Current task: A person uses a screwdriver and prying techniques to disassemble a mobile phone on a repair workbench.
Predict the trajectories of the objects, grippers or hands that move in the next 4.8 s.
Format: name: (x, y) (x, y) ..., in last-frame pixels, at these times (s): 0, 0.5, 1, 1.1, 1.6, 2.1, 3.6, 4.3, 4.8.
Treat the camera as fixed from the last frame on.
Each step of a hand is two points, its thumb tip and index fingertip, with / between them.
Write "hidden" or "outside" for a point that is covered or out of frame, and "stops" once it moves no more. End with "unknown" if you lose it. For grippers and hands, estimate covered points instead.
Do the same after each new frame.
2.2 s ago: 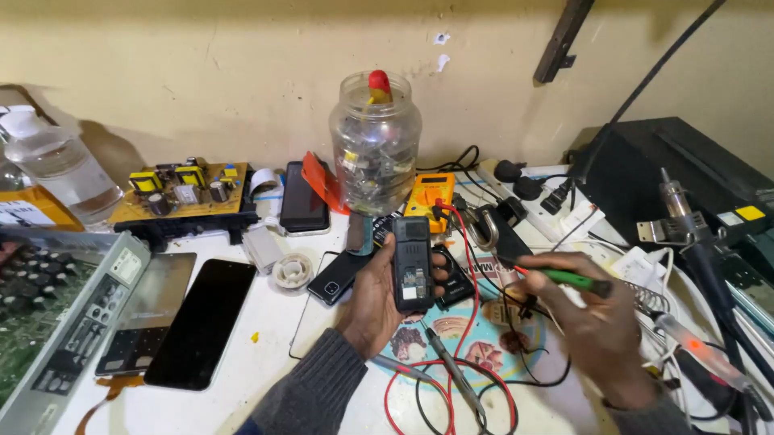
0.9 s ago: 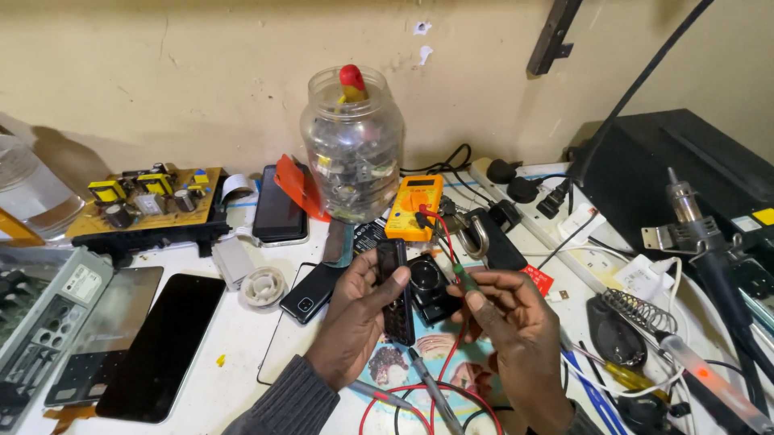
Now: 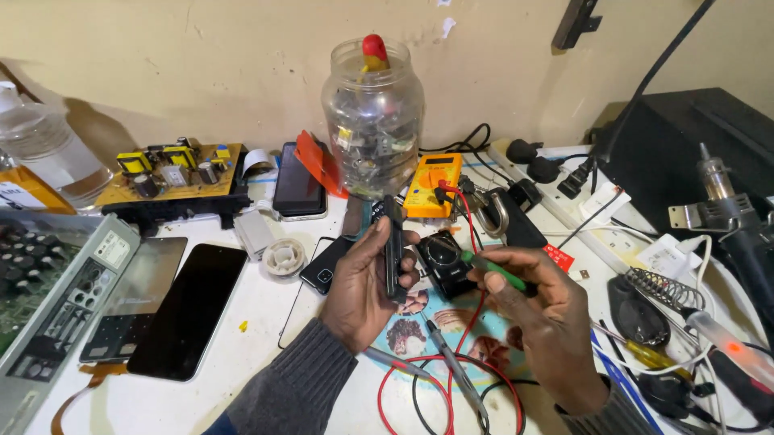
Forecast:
black keypad phone without back cover: (392, 250) (405, 258) (406, 262) (408, 262) (409, 262) (408, 262) (396, 253) (405, 259) (406, 260)
green-handled screwdriver: (490, 268) (540, 281) (512, 314) (512, 314) (509, 316) (504, 313) (463, 317) (477, 316) (483, 304)
left hand: (386, 223)/(392, 228) (419, 249)/(397, 239) (418, 247)/(398, 239) (419, 246)/(400, 240) (425, 251)/(401, 246) (422, 261)/(419, 239) (368, 216)/(416, 205) (385, 220)/(426, 215) (391, 220)/(428, 223)
right hand: (490, 279)/(486, 257) (533, 268)/(481, 272) (461, 307)/(483, 303) (459, 307)/(480, 306) (457, 307)/(482, 312) (448, 314)/(476, 313) (449, 320)/(454, 309) (465, 311)/(457, 321) (473, 310)/(472, 303)

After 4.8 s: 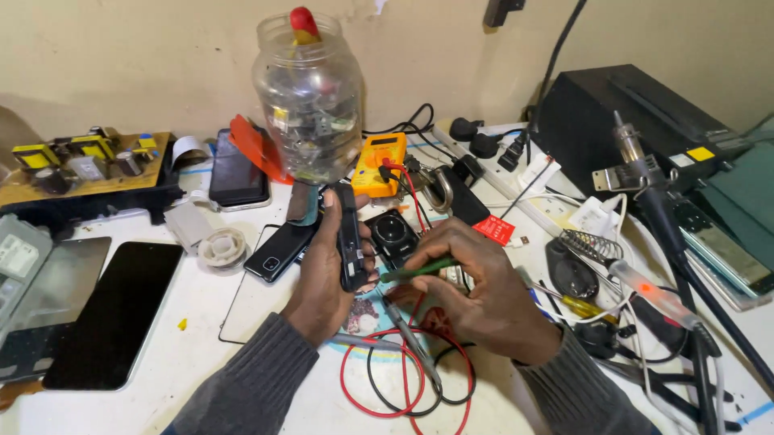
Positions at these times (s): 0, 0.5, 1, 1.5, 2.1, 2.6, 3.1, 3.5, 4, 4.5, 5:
black keypad phone without back cover: (348, 237) (346, 240) (348, 240) (343, 237) (352, 321) (504, 273) (329, 252) (332, 245) stops
green-handled screwdriver: (420, 269) (417, 273) (423, 269) (429, 263) (486, 209) (509, 191) (442, 255) (406, 302) (404, 301) (405, 300) (406, 295)
multimeter probes with red and black leads: (405, 356) (405, 356) (405, 356) (405, 356) (410, 359) (529, 362) (528, 324) stops
left hand: (328, 197)/(368, 199) (323, 199)/(364, 201) (322, 198)/(364, 201) (313, 197)/(362, 201) (362, 361)/(346, 328) (522, 308)/(511, 256) (299, 201)/(369, 212) (301, 194)/(368, 207) stops
right hand: (411, 276)/(410, 270) (422, 266)/(417, 270) (420, 276)/(418, 265) (429, 276)/(429, 260) (498, 208)/(490, 202) (529, 193)/(520, 184) (441, 263)/(442, 244) (396, 308)/(393, 290) (392, 309)/(387, 289) (395, 307)/(386, 297) (397, 303)/(390, 292)

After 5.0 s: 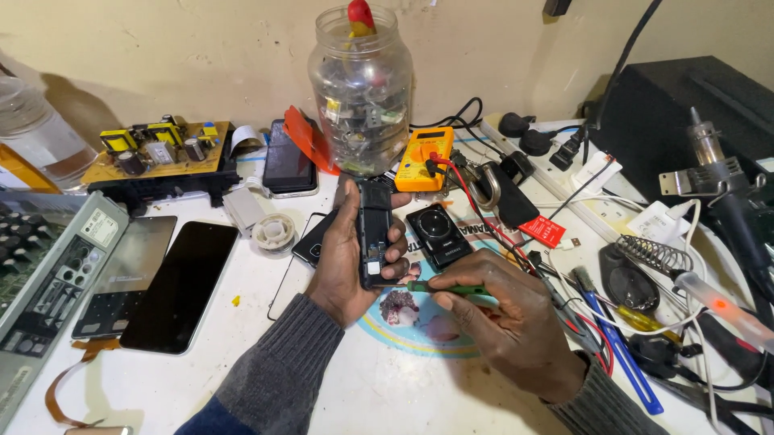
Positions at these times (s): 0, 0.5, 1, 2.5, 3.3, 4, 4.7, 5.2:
black keypad phone without back cover: (375, 232) (378, 232) (382, 234) (409, 268) (411, 267) (391, 239) (358, 230) (365, 233)
green-handled screwdriver: (450, 288) (448, 290) (455, 289) (488, 275) (482, 277) (492, 255) (458, 292) (454, 294)
left hand: (350, 182)/(411, 196) (351, 182)/(411, 197) (358, 185)/(412, 198) (408, 306)/(411, 255) (412, 303)/(417, 254) (413, 260)/(409, 229) (330, 181)/(381, 177) (336, 186)/(391, 184)
right hand: (440, 295)/(433, 284) (442, 298)/(432, 289) (448, 288)/(437, 277) (479, 273)/(469, 274) (475, 273)/(468, 276) (490, 254)/(483, 247) (445, 299)/(445, 277) (442, 301)/(438, 281)

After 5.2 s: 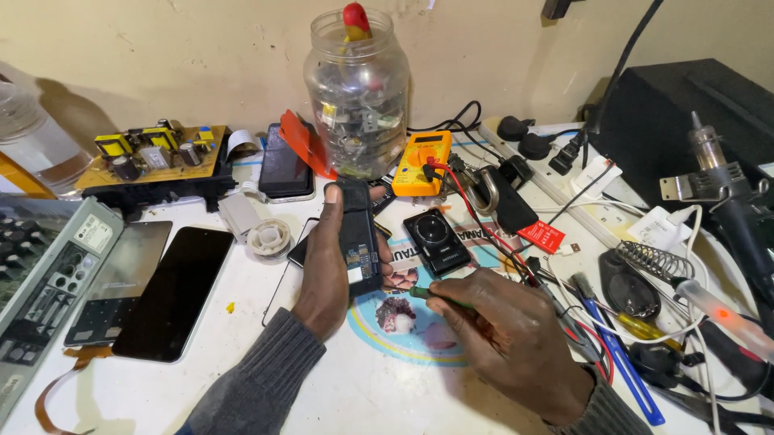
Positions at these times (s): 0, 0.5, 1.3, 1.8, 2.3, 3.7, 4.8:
black keypad phone without back cover: (358, 238) (370, 244) (368, 245) (371, 245) (367, 244) (422, 265) (406, 249)
green-handled screwdriver: (447, 301) (437, 295) (445, 286) (449, 282) (456, 283) (498, 259) (485, 234)
left hand: (328, 191)/(385, 188) (346, 199)/(397, 215) (343, 202)/(395, 219) (344, 203)/(396, 220) (339, 200)/(391, 219) (403, 298)/(409, 264) (386, 210)/(435, 227)
right hand: (435, 309)/(431, 288) (445, 293)/(434, 294) (434, 302)/(431, 281) (438, 295)/(446, 281) (449, 289)/(445, 284) (494, 258)/(488, 250) (498, 247)/(479, 276)

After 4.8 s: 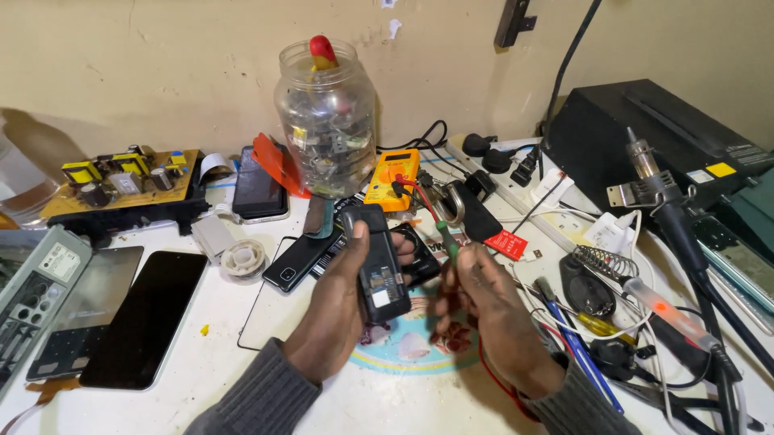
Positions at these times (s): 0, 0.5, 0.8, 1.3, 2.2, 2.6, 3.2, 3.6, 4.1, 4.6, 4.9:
black keypad phone without back cover: (377, 262) (431, 256) (423, 259) (419, 259) (412, 262) (413, 259) (362, 273) stops
green-handled screwdriver: (450, 244) (464, 264) (466, 264) (465, 262) (460, 266) (462, 264) (454, 254) (432, 278) (443, 286) (445, 281) (445, 279)
white smartphone with black screen: (144, 319) (147, 320) (149, 321) (131, 315) (123, 310) (115, 313) (97, 320) stops
left hand: (356, 225)/(404, 240) (282, 222)/(294, 239) (200, 310)/(136, 270) (170, 298)/(157, 251) (155, 274)/(133, 249) (205, 199)/(199, 206) (329, 226)/(378, 212) (319, 228)/(399, 245) (317, 228)/(396, 249) (319, 227)/(399, 249) (324, 228)/(403, 251)
right hand: (462, 256)/(447, 284) (416, 306)/(421, 290) (416, 307)/(427, 283) (415, 303)/(460, 302) (408, 304)/(416, 257) (409, 301)/(420, 266) (463, 263)/(437, 259) (430, 291)/(432, 266) (440, 291)/(443, 276) (442, 286)/(448, 270) (441, 285)/(445, 266)

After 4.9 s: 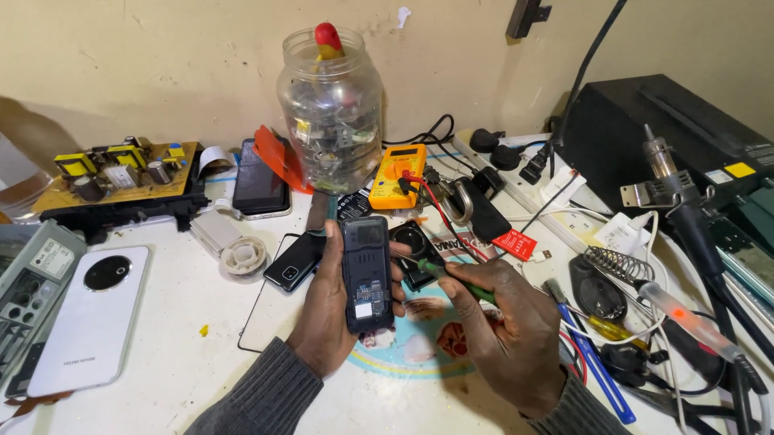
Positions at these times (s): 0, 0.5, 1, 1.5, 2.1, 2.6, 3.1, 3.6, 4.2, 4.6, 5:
black keypad phone without back cover: (366, 274) (373, 279) (368, 275) (360, 272) (364, 254) (359, 255) (361, 251) (359, 254) (360, 254) (359, 251) (356, 257)
green-handled screwdriver: (455, 279) (466, 268) (430, 306) (494, 280) (501, 260) (462, 329) (475, 340) (476, 338) (486, 327) (488, 328) (471, 360)
left hand: (328, 224)/(409, 248) (340, 226)/(415, 238) (334, 225)/(412, 237) (319, 223)/(400, 244) (389, 253)/(380, 240) (375, 258)/(367, 252) (382, 259)/(366, 267) (383, 262)/(367, 266) (390, 246)/(364, 221) (394, 246)/(365, 218) (397, 258)/(366, 231)
right hand: (450, 285)/(455, 266) (460, 278)/(466, 257) (425, 314)/(423, 292) (478, 276)/(479, 263) (492, 255)/(460, 253) (411, 320)/(434, 313) (419, 321)/(444, 321) (420, 317)/(446, 321) (433, 309)/(457, 312) (432, 312)/(459, 317) (416, 327)/(440, 342)

